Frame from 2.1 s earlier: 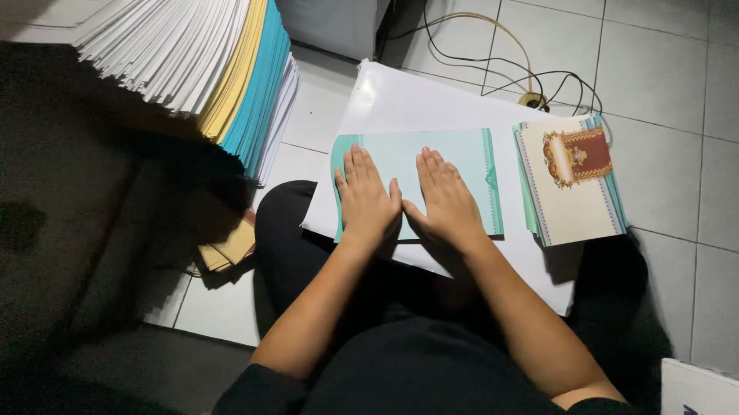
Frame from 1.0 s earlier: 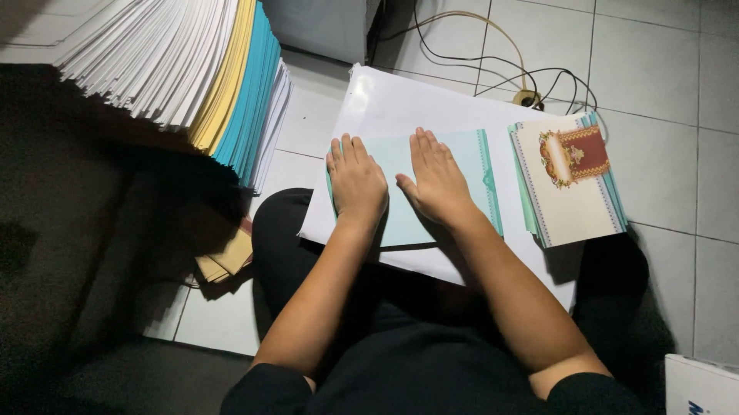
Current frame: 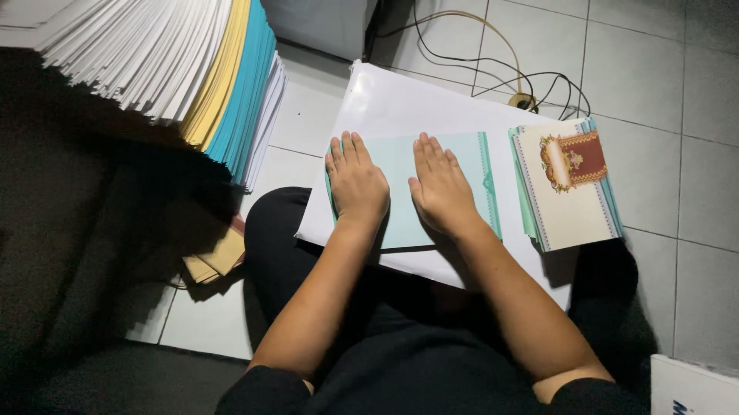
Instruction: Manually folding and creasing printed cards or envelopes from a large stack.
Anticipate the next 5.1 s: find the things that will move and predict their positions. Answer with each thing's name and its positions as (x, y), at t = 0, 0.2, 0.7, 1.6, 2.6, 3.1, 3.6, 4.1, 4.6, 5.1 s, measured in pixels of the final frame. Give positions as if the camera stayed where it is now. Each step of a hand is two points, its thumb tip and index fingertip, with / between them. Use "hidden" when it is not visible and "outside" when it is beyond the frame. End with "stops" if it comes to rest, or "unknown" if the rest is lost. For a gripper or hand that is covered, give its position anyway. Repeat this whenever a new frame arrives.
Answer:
cream and teal invitation card: (566, 186) (566, 186) (566, 186) (566, 186) (566, 186) (564, 177) (516, 176) (415, 197) (430, 175) (427, 185)
left hand: (368, 168)/(355, 135) (368, 167)/(354, 135) (397, 213)/(382, 180) (390, 178)/(358, 144) (421, 210)/(396, 161) (409, 203)/(393, 167) (411, 206)/(404, 180) (407, 200)/(414, 201) (370, 177)/(372, 188) (368, 188)/(366, 194)
right hand: (409, 179)/(417, 143) (410, 184)/(416, 148) (416, 202)/(417, 165) (431, 189)/(444, 153) (470, 216)/(466, 203) (529, 191)/(543, 195) (564, 201)/(556, 195) (427, 213)/(436, 174) (491, 194)/(492, 187) (486, 204)/(502, 172)

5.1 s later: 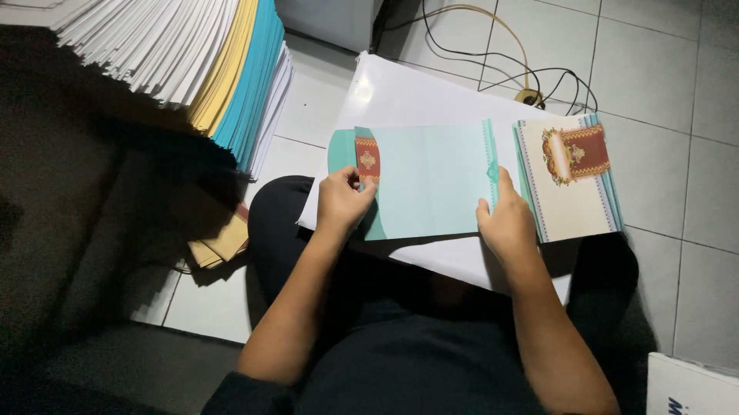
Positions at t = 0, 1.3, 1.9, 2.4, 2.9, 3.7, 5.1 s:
left hand: (368, 182)/(365, 188) (375, 197)/(354, 180) (363, 172)/(360, 150) (375, 160)/(373, 126) (399, 163)/(378, 131) (398, 161)/(377, 134) (392, 164)/(366, 135)
right hand: (486, 203)/(503, 172) (406, 194)/(416, 155) (405, 197)/(416, 158) (399, 243)/(412, 172) (406, 167)/(417, 132) (439, 164)/(460, 133) (415, 174)/(419, 139)

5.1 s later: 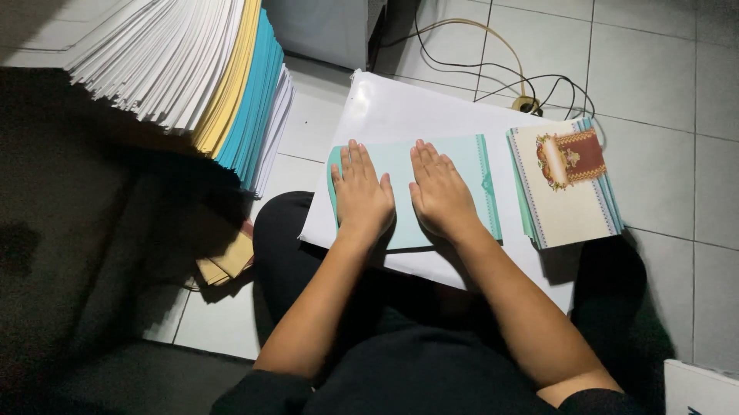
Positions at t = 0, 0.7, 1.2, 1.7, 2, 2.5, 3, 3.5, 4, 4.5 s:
stack of unfolded teal cards: (415, 194) (411, 194) (390, 197) (436, 187) (442, 205) (419, 194) (418, 194) (411, 196) stops
cream and teal invitation card: (415, 193) (413, 193) (392, 197) (436, 187) (442, 205) (421, 194) (418, 194) (411, 196) stops
left hand: (387, 176)/(361, 149) (363, 173)/(346, 152) (323, 171)/(315, 155) (334, 193)/(333, 169) (357, 208)/(345, 187) (352, 185)/(332, 173) (411, 207)/(389, 172) (419, 216)/(391, 172) stops
right hand: (410, 184)/(413, 150) (442, 193)/(478, 164) (447, 192)/(474, 165) (518, 188)/(518, 180) (523, 203)/(521, 206) (476, 201)/(489, 184) (469, 194)/(491, 172) (425, 207)/(415, 171) (436, 215)/(449, 182) (517, 195)/(526, 196)

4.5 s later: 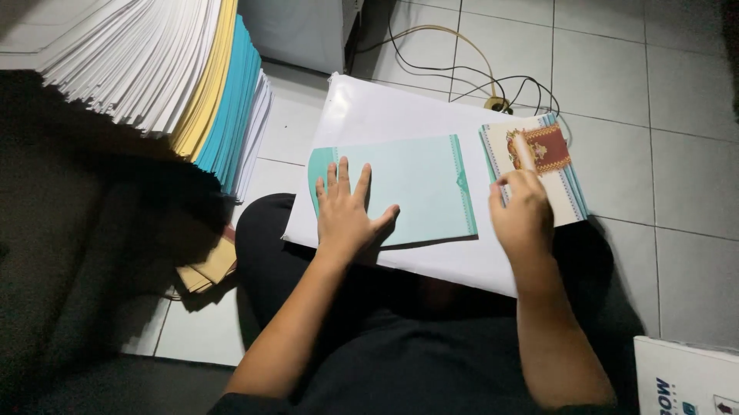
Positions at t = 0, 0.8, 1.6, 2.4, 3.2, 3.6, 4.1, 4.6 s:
cream and teal invitation card: (532, 173) (525, 159) (395, 180) (408, 190) (405, 193) (403, 193) stops
left hand: (399, 208)/(367, 168) (372, 198)/(373, 178) (355, 184)/(363, 193) (353, 196)/(345, 203) (353, 198)/(341, 206) (373, 205)/(328, 182) (327, 205)/(313, 197) (330, 170)/(328, 157)
right hand: (493, 190)/(501, 190) (549, 172)/(549, 182) (428, 211)/(432, 210) (467, 204)/(478, 215) (389, 209)/(397, 170) (388, 210)/(397, 171) (383, 255)/(380, 181) (381, 253)/(375, 186)

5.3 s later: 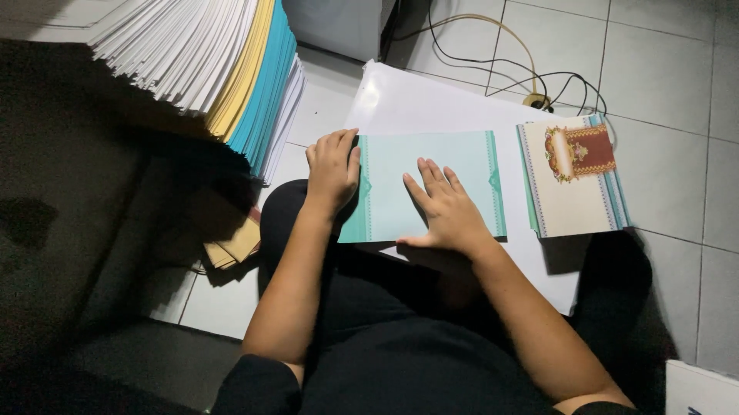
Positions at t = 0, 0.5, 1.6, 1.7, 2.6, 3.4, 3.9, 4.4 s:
left hand: (359, 149)/(357, 130) (398, 183)/(388, 152) (416, 183)/(388, 146) (417, 182)/(388, 146) (415, 183)/(387, 147) (413, 180)/(385, 145) (416, 174)/(381, 141) (432, 217)/(409, 170)
right hand: (399, 245)/(403, 174) (401, 245)/(404, 172) (438, 165)/(469, 135) (446, 179)/(482, 149) (436, 200)/(451, 169) (454, 195)/(476, 166) (452, 192)/(475, 164) (477, 200)/(483, 183)

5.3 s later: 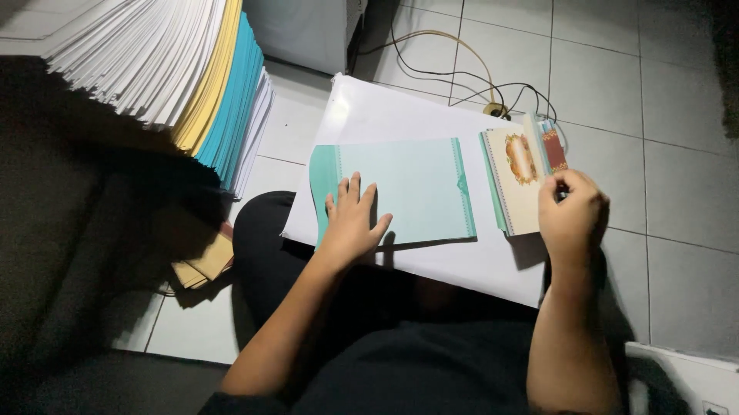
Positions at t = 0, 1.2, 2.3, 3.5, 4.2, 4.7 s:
cream and teal invitation card: (538, 161) (416, 178) (405, 193) (397, 192) stops
left hand: (390, 216)/(372, 189) (358, 195)/(354, 205) (352, 207)/(346, 216) (336, 193)/(338, 164) (359, 185)/(347, 155) (381, 195)/(355, 158)
right hand: (554, 180)/(550, 188) (470, 201)/(477, 209) (392, 198)/(400, 163) (383, 213)/(397, 182) (386, 252)/(395, 179) (385, 183)/(397, 148)

